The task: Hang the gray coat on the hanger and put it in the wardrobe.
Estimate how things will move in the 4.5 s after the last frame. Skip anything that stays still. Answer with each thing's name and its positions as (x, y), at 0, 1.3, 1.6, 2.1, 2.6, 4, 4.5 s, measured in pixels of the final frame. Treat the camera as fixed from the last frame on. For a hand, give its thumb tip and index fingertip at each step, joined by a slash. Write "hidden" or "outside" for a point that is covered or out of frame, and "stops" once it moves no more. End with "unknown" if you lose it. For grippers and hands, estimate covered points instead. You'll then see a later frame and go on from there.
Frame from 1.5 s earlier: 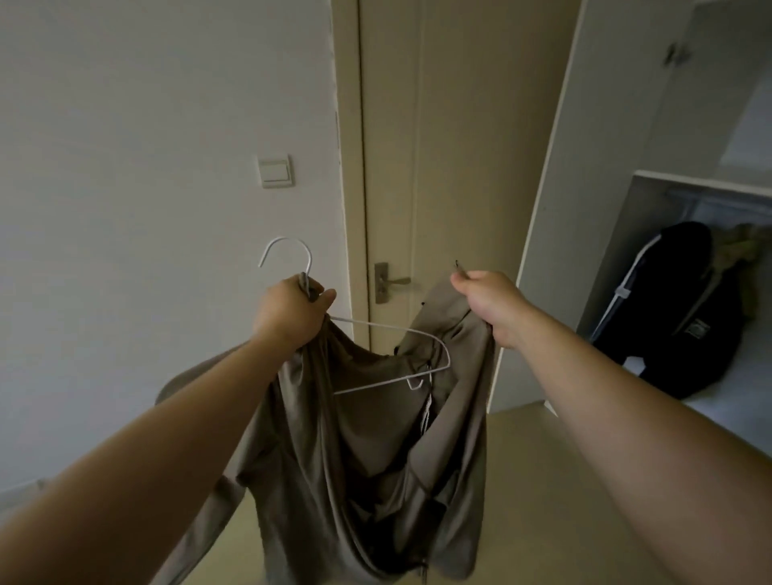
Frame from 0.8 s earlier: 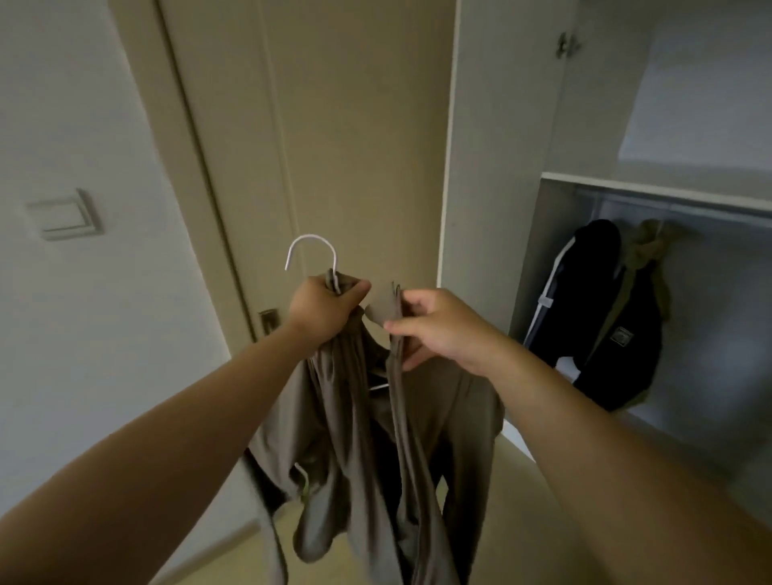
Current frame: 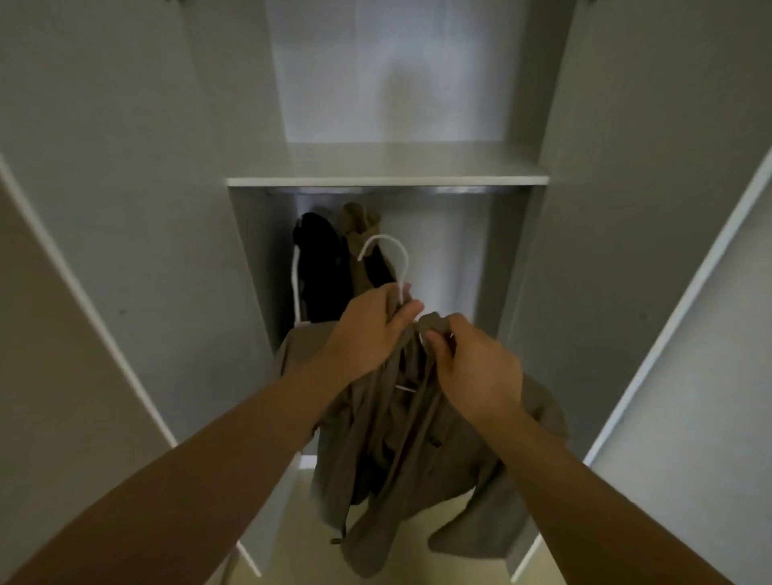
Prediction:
gray zip-up jacket: (410, 440) (461, 293) (460, 283) (460, 300) (457, 302) (475, 290) (472, 295)
white wire hanger: (402, 296) (494, 261) (487, 247) (496, 196) (478, 190) hidden hidden
left hand: (419, 302)/(412, 297) (468, 250)/(462, 253) (467, 240)/(463, 240) (469, 227)/(464, 218) (452, 234)/(451, 220) (422, 363)/(426, 367) (431, 360)/(434, 360)
right hand: (432, 331)/(446, 345) (489, 246)/(498, 246) (487, 236)/(496, 238) (485, 225)/(494, 217) (472, 218)/(478, 208) (430, 367)/(436, 349) (432, 364)/(439, 356)

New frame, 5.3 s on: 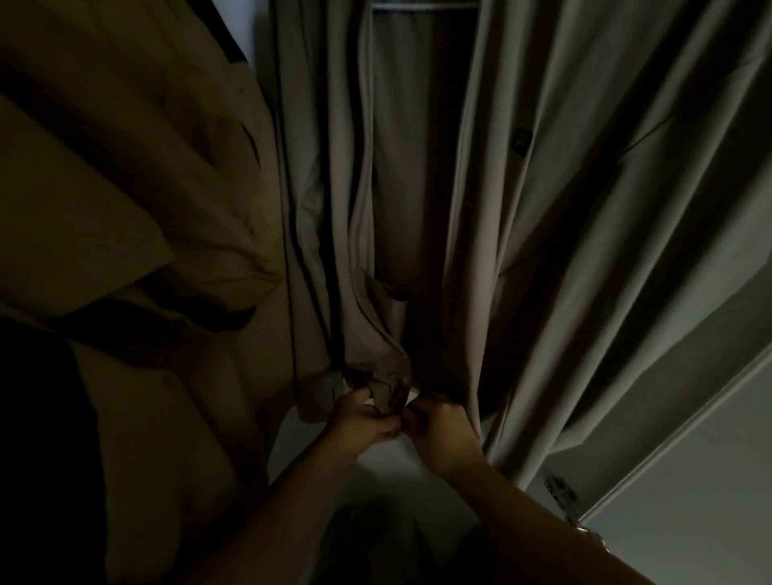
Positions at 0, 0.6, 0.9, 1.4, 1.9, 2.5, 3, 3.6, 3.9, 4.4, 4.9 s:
gray zip-up jacket: (458, 199) (453, 206) (453, 217) (456, 232) (461, 236) (464, 232) (466, 237) (464, 251) (467, 256) stops
left hand: (401, 420)/(396, 393) (379, 424)/(378, 406) (370, 432)/(369, 421) (373, 423)/(377, 424) (395, 416)/(392, 422) (417, 407)/(413, 393) (409, 380)/(417, 393) (417, 388)/(421, 383) (421, 387)/(423, 386) (417, 387)/(416, 390) (414, 404)/(418, 404)
right hand: (404, 409)/(399, 420) (391, 415)/(390, 397) (380, 423)/(379, 416) (383, 431)/(374, 417) (391, 472)/(381, 457) (412, 435)/(409, 419) (420, 447)/(424, 429) (429, 429)/(436, 416) (429, 425)/(435, 415) (423, 424)/(425, 417) (426, 427)/(423, 420)

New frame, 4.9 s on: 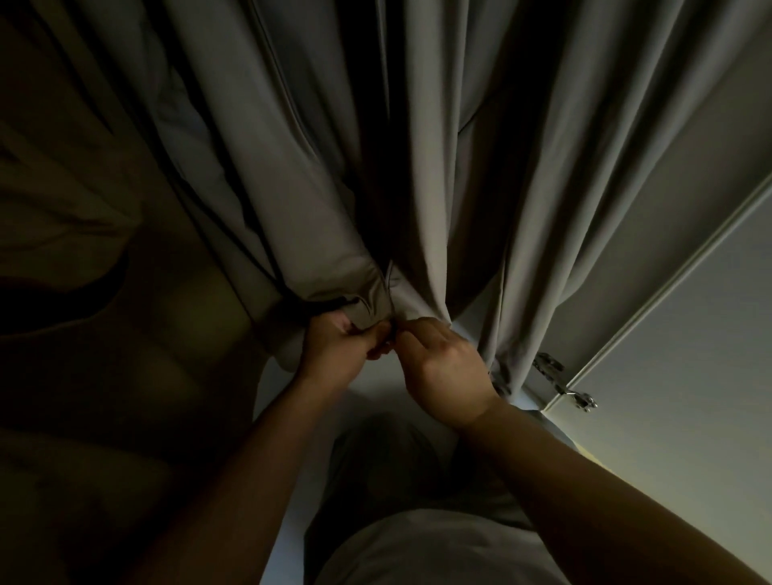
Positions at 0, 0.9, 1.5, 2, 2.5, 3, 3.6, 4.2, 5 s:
gray zip-up jacket: (410, 139) (406, 148) (404, 157) (393, 133) (367, 92) outside (373, 30) outside outside
left hand: (385, 326)/(390, 326) (376, 356)/(377, 357) (371, 369)/(369, 368) (362, 358)/(360, 362) (346, 251)/(330, 234) (349, 135)/(334, 138) outside unknown
right hand: (404, 347)/(399, 341) (381, 360)/(382, 359) (384, 327)/(380, 322) (375, 287)/(372, 283) (334, 213)/(344, 217) (292, 45)/(306, 56) unknown

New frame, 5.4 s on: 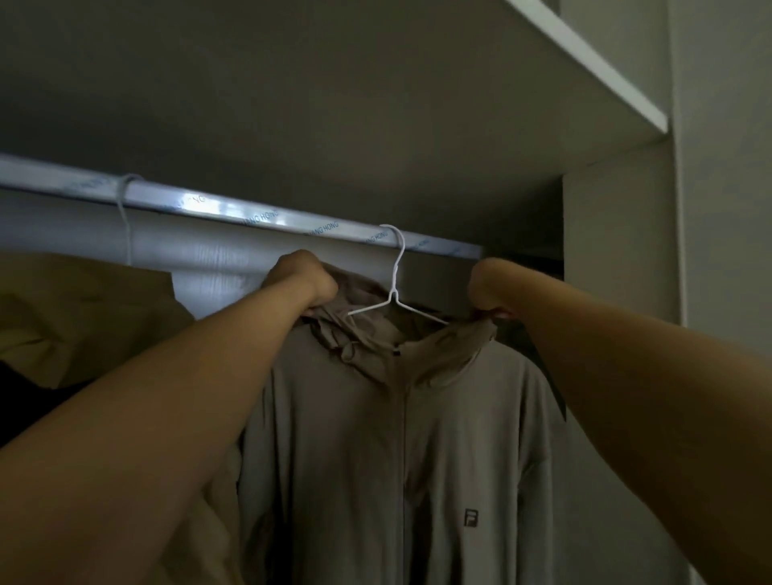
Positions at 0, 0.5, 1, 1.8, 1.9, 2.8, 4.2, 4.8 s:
gray zip-up jacket: (404, 470) (399, 456) (399, 465) (398, 494) (398, 488) (396, 484) (510, 324) outside
left hand: (324, 292)/(316, 297) (325, 289)/(337, 292) (328, 286)/(330, 291) (265, 366)/(269, 371) (264, 363)/(266, 368) (334, 280)/(348, 312) (446, 291)/(426, 289) unknown
right hand: (473, 301)/(483, 289) (474, 271)/(484, 268) (470, 304)/(471, 317) (460, 303)/(474, 341) (460, 301)/(474, 340) (458, 299)/(472, 327) (551, 217)/(563, 247) unknown

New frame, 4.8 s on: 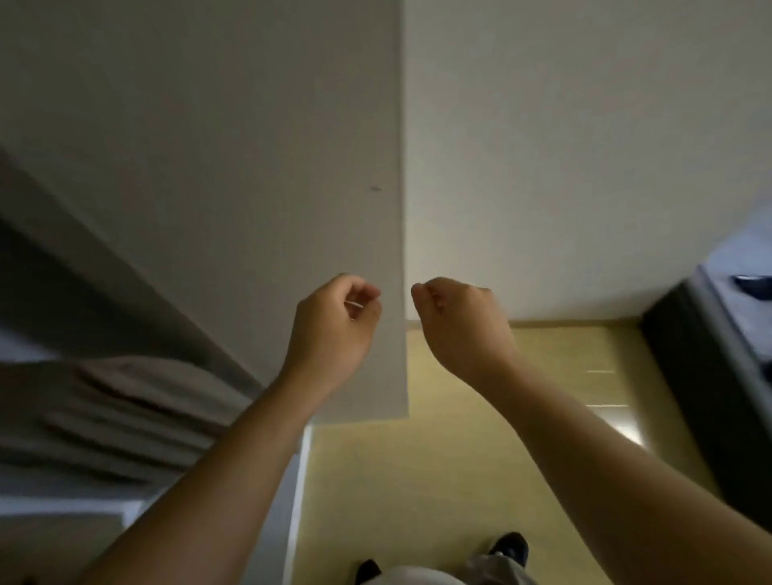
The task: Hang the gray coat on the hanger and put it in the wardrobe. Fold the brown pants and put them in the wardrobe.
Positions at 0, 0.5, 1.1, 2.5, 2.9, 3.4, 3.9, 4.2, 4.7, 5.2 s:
left hand: (377, 300)/(380, 294) outside outside outside outside outside outside outside outside unknown
right hand: (419, 282)/(429, 320) outside outside outside outside outside outside outside outside unknown

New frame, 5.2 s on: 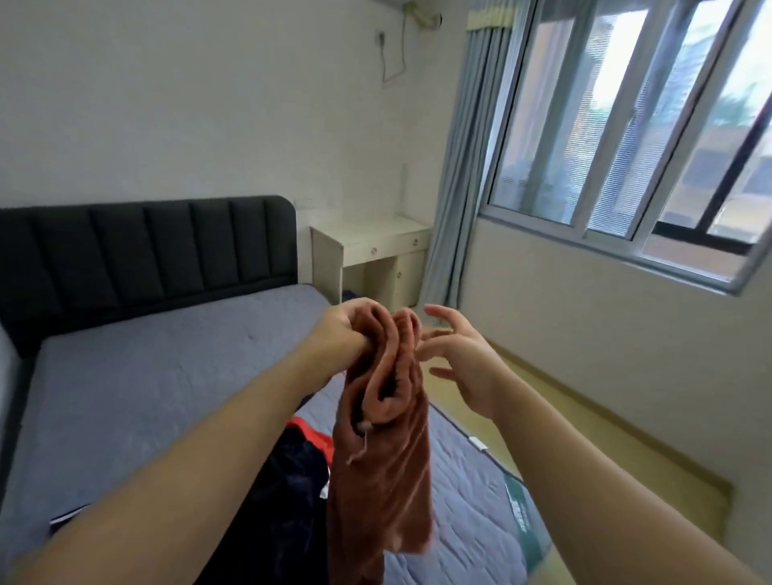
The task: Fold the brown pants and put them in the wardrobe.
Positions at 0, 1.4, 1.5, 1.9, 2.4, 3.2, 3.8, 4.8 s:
brown fleece pants: (384, 446) (531, 363) (560, 353) (547, 370) (553, 347) (572, 334) (582, 323) (548, 282)
left hand: (380, 347)/(393, 324) (494, 239)/(503, 231) (495, 217)/(505, 212) (505, 273)/(522, 274) (596, 222)/(617, 208) (609, 209)/(631, 192) (566, 198)/(567, 192) (538, 199)/(543, 192)
right hand: (414, 359)/(416, 314) (644, 248)/(649, 242) (664, 245)/(658, 244) (660, 265)/(649, 265) (641, 192)/(669, 157) (675, 262)/(655, 277) (632, 200)/(641, 216) (576, 213)/(576, 207)

